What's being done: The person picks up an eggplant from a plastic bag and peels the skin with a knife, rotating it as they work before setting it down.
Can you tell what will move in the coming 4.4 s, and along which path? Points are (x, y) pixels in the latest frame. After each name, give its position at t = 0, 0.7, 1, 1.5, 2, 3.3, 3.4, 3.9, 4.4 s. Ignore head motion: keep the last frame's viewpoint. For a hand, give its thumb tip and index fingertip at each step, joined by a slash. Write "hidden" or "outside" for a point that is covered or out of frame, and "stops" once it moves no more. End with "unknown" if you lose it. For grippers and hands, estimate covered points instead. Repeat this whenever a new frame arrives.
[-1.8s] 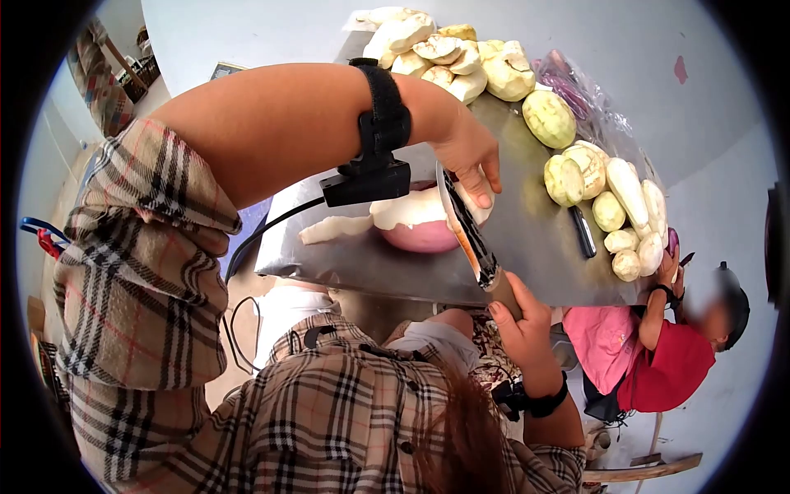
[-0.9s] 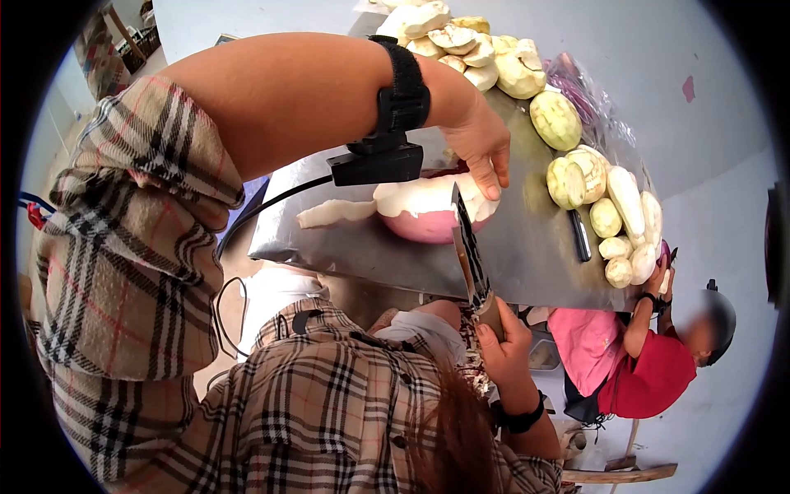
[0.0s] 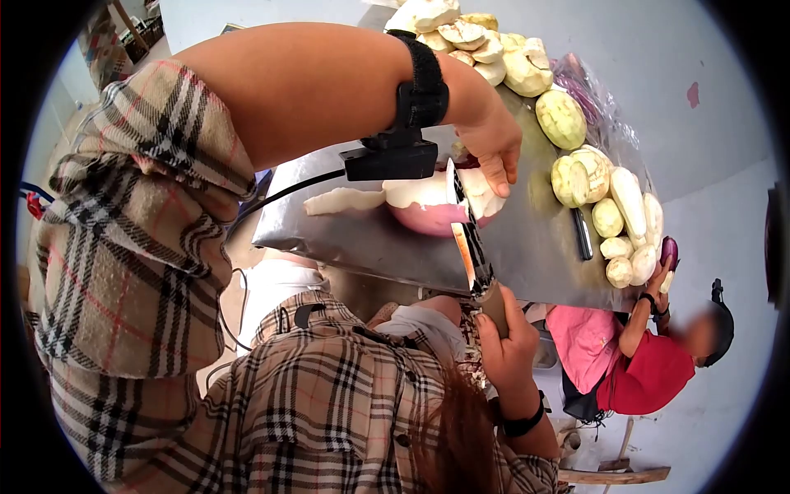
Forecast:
large partly peeled purple eggplant: (442, 200) (443, 199) (442, 199) (444, 198) (448, 198) (455, 202) (456, 200) (461, 205) (465, 204)
kitchen knife with wooden handle: (475, 253) (467, 256) (466, 260) (462, 256) (462, 265) (451, 271) (449, 268) (451, 273) (431, 265)
left hand: (506, 208)/(504, 180) (503, 203)/(503, 182) (500, 202)/(504, 182) (485, 199)/(493, 182) (481, 196)/(495, 181) (484, 195)/(495, 178) (486, 195)/(495, 176) stops
right hand: (480, 317)/(496, 287) (474, 320)/(485, 286) (475, 328)/(486, 294) (469, 316)/(480, 282) (470, 328)/(483, 292) (459, 330)/(475, 294) (455, 326)/(472, 290) (454, 332)/(474, 299) (437, 318)/(454, 283)

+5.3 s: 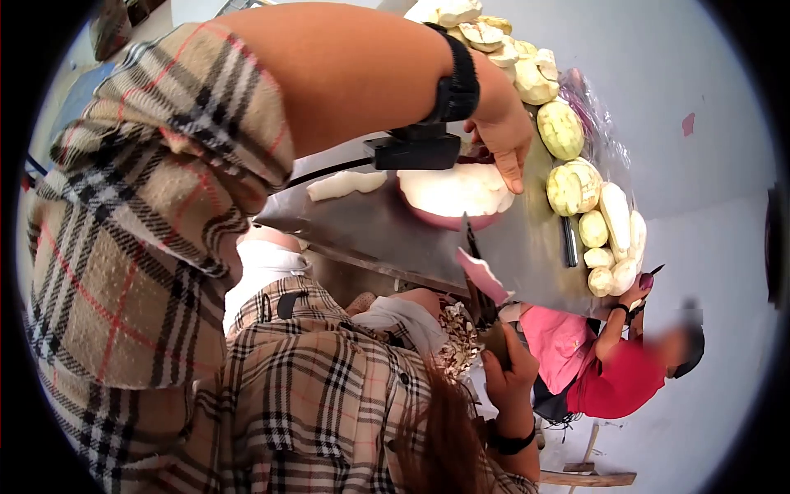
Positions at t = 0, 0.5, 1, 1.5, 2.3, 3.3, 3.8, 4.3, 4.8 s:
large partly peeled purple eggplant: (456, 194) (457, 193) (454, 191) (461, 198) (473, 204) (489, 203) (489, 203) (479, 216) (475, 215)
kitchen knife with wooden handle: (481, 290) (555, 261) (469, 278) (407, 236) (423, 231) (485, 107) (566, 227) (540, 262) (549, 288)
long pale eggplant peel strip: (346, 184) (346, 184) (346, 184) (346, 184) (348, 186) (436, 98) (553, 194) (556, 209) (552, 209)
short purple and white peel strip: (484, 277) (519, 209) stops
left hand: (516, 200)/(508, 171) (516, 197)/(511, 169) (520, 194)/(508, 167) (508, 186)/(486, 149) (457, 170)/(501, 182) (541, 79)/(560, 70) (485, 129)/(523, 153) (447, 163)/(514, 194) (437, 163)/(509, 192)
right hand: (482, 352)/(499, 322) (548, 294)/(567, 263) (491, 332)/(504, 302) (471, 297)/(456, 258) (504, 293)/(480, 250) (533, 123)/(518, 114) (592, 269)/(591, 248) (549, 312)/(558, 282) (544, 339)/(559, 314)

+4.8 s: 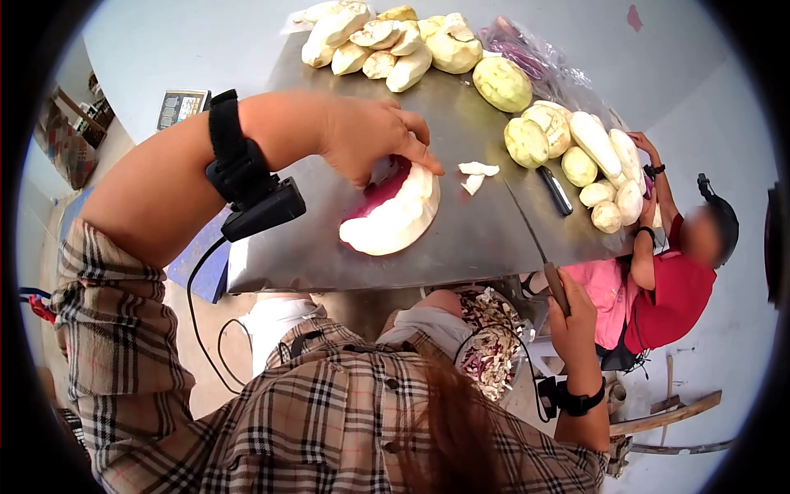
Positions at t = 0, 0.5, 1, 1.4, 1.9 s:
large partly peeled purple eggplant: (397, 210) (376, 196) (373, 195) (356, 192) (331, 193)
kitchen knife with wooden handle: (538, 247) (501, 241) (516, 232) (512, 240) (500, 237)
left hand: (353, 177)/(436, 171) (349, 158)/(412, 144) (395, 163)/(406, 125) (339, 177)/(375, 139) (288, 200)/(331, 154)
right hand: (552, 301)/(559, 270) (526, 298)/(521, 273) (531, 293)/(523, 271) (529, 300)/(520, 280) (519, 299)/(512, 279)

